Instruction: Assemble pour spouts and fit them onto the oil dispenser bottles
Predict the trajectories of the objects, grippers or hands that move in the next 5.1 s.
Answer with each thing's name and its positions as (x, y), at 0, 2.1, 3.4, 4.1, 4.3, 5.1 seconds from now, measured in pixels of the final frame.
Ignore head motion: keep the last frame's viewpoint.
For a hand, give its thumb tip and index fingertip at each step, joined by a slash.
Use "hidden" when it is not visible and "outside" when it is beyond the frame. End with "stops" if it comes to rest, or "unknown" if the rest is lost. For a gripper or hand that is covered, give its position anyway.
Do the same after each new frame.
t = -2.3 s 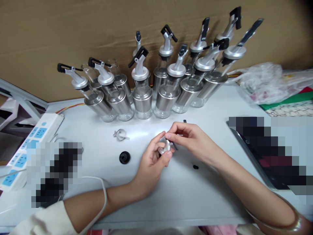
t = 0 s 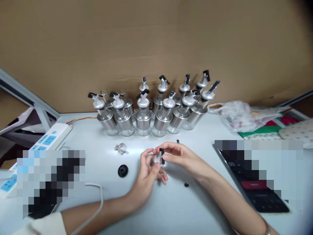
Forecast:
silver pour spout with black lever: (159, 158) (193, 137) (180, 142) (170, 138) (169, 139) (164, 144)
glass oil bottle with steel sleeve: (128, 106) (71, 74) (167, 183) (164, 190) (165, 191) (160, 192)
right hand: (161, 155)/(159, 153) (202, 129)/(197, 126) (169, 151)/(177, 133) (174, 142)/(178, 132) (173, 145)/(176, 135) (161, 170)/(174, 147)

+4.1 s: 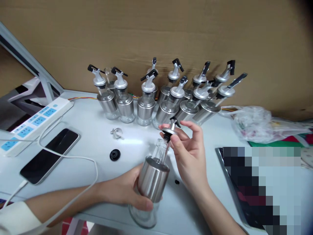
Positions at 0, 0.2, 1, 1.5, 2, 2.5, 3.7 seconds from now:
silver pour spout with black lever: (170, 130) (169, 131) (162, 134) (160, 133) (159, 135) (158, 138) (115, 81)
glass oil bottle with steel sleeve: (153, 181) (153, 182) (147, 182) (147, 179) (146, 180) (147, 182) (117, 106)
left hand: (155, 211)/(159, 180) (156, 213)/(161, 178) (154, 212)/(156, 169) (155, 206)/(156, 165) (154, 205)/(155, 163) (154, 209)/(157, 163) (152, 183)/(152, 173)
right hand: (174, 134)/(181, 125) (172, 137)/(178, 127) (153, 160)/(172, 139) (153, 153)/(160, 129) (152, 152)/(158, 131) (152, 152)/(156, 140) (116, 92)/(104, 73)

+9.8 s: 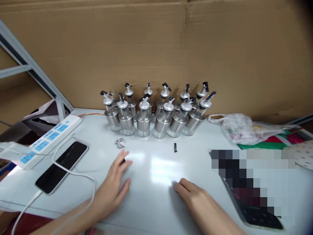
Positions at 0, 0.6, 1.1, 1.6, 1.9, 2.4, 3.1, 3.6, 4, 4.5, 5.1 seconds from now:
silver pour spout body: (120, 143) (141, 155) (154, 160) (150, 172) (152, 174) (152, 176) (148, 170) (148, 173) (147, 175) (149, 180) (150, 176)
round black rubber stopper: (127, 159) (135, 157) (141, 169) (142, 176) (142, 177) (141, 178) (141, 180) (141, 181) (139, 180) (138, 178) (136, 176)
small black spout tip cap: hidden hidden hidden (158, 170) (160, 168) (159, 169) (160, 159) (158, 166) (159, 170) (161, 176) (159, 173)
left hand: (126, 179)/(132, 166) (144, 155)/(145, 151) (150, 163)/(155, 148) (152, 167)/(153, 168) (151, 165)/(154, 171) (151, 162)/(153, 172) (147, 159)/(150, 170) (147, 162)/(146, 171) (148, 162)/(148, 171) (149, 165)/(148, 176) (148, 161)/(150, 163)
right hand: (191, 200)/(173, 197) (160, 166)/(158, 169) (157, 151)/(157, 160) (155, 159)/(154, 158) (157, 158)/(155, 158) (158, 159)/(153, 160) (161, 154)/(159, 151) (160, 158)/(157, 156) (161, 155)/(156, 154) (162, 156)/(156, 162) (160, 152)/(157, 159)

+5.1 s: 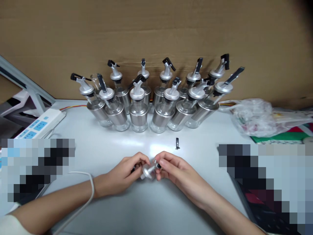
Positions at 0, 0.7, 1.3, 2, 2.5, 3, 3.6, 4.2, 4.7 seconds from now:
silver pour spout body: (149, 172) (148, 165) (156, 159) (155, 157) (157, 159) (157, 157) (157, 158) (153, 158) (153, 160)
round black rubber stopper: (134, 169) (138, 163) (151, 162) (151, 164) (149, 157) (146, 156) (150, 160) (148, 163) (149, 167)
small black spout tip cap: (158, 166) (144, 173) hidden hidden (160, 171) hidden hidden hidden (164, 152)
left hand: (144, 165)/(147, 166) (135, 169)/(145, 156) (145, 169)/(145, 163) (145, 173)/(154, 173) (140, 161)/(145, 163) (137, 153)/(138, 157) (145, 164)/(144, 161) (145, 169)/(151, 149) (147, 175)/(153, 154)
right hand: (159, 157)/(155, 164) (153, 176)/(143, 161) (155, 167)/(155, 165) (157, 164)/(156, 164) (162, 160)/(157, 157) (161, 162)/(158, 152) (161, 159)/(160, 157) (158, 165)/(151, 156) (155, 168)/(150, 156)

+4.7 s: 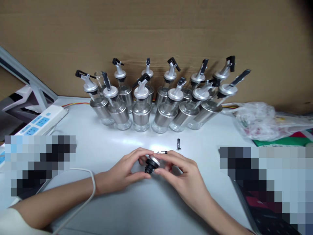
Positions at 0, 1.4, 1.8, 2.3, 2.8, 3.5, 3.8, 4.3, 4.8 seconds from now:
silver pour spout body: (154, 159) (151, 159) (150, 160) (153, 164) (151, 169) (151, 170) (150, 170) (152, 160) (143, 149)
round black rubber stopper: (150, 166) (147, 164) (147, 165) (153, 169) (151, 175) (150, 176) (150, 177) (149, 168) (142, 157)
small black spout tip cap: (166, 152) (159, 151) (157, 152) hidden hidden hidden hidden (151, 149) (139, 138)
left hand: (148, 174)/(155, 154) (146, 171)/(152, 157) (146, 169)/(152, 158) (148, 174)/(159, 158) (146, 181)/(140, 179) (142, 183)/(137, 179) (143, 182)/(138, 179) (145, 172)/(155, 160) (145, 164)/(146, 153)
right hand: (156, 168)/(151, 156) (155, 176)/(149, 161) (153, 177)/(151, 163) (153, 174)/(152, 166) (156, 185)/(156, 172) (156, 188)/(159, 178) (155, 186)/(157, 178) (156, 168)/(157, 166) (181, 150)/(181, 152)

